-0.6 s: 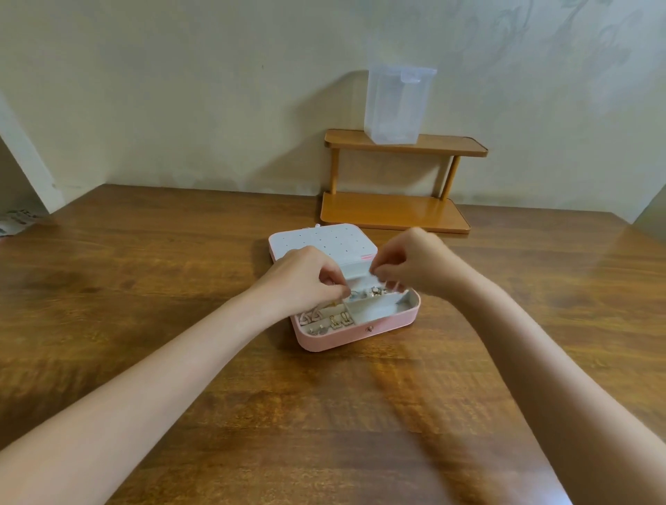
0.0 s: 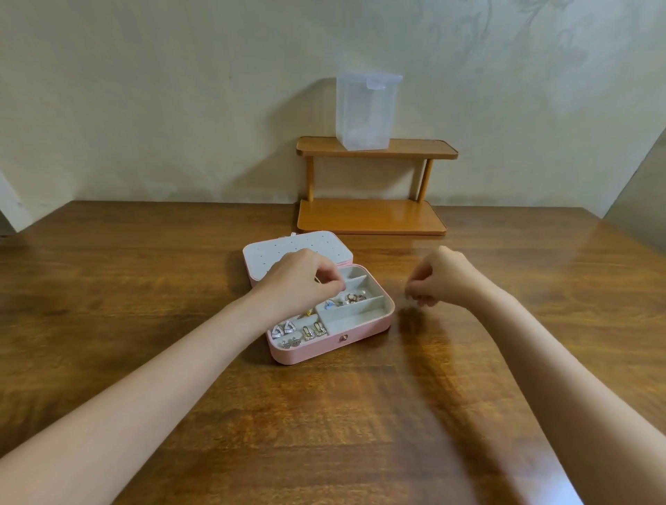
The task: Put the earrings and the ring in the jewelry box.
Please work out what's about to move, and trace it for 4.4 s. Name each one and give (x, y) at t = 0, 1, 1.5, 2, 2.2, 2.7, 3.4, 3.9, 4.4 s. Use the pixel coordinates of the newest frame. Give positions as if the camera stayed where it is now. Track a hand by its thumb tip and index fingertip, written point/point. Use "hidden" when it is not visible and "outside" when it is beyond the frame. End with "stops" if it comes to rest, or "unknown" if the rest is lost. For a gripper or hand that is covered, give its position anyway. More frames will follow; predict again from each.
small silver earring: (409, 297) (412, 290) (369, 262) (334, 268) hidden hidden hidden hidden hidden
left hand: (347, 282)/(349, 287) (341, 269)/(347, 275) (304, 261)/(312, 259) (289, 248)/(293, 249) (254, 263)/(260, 261) (255, 269)/(244, 238) (272, 324)/(277, 296) (304, 324)/(314, 280) (304, 328)/(290, 261)
right hand: (406, 289)/(407, 292) (404, 280)/(401, 276) (369, 259)/(366, 256) (341, 264)/(331, 263) (334, 277)/(327, 280) (343, 252)/(346, 245) (352, 309)/(338, 270) (322, 342)/(304, 273) (324, 331)/(340, 250)

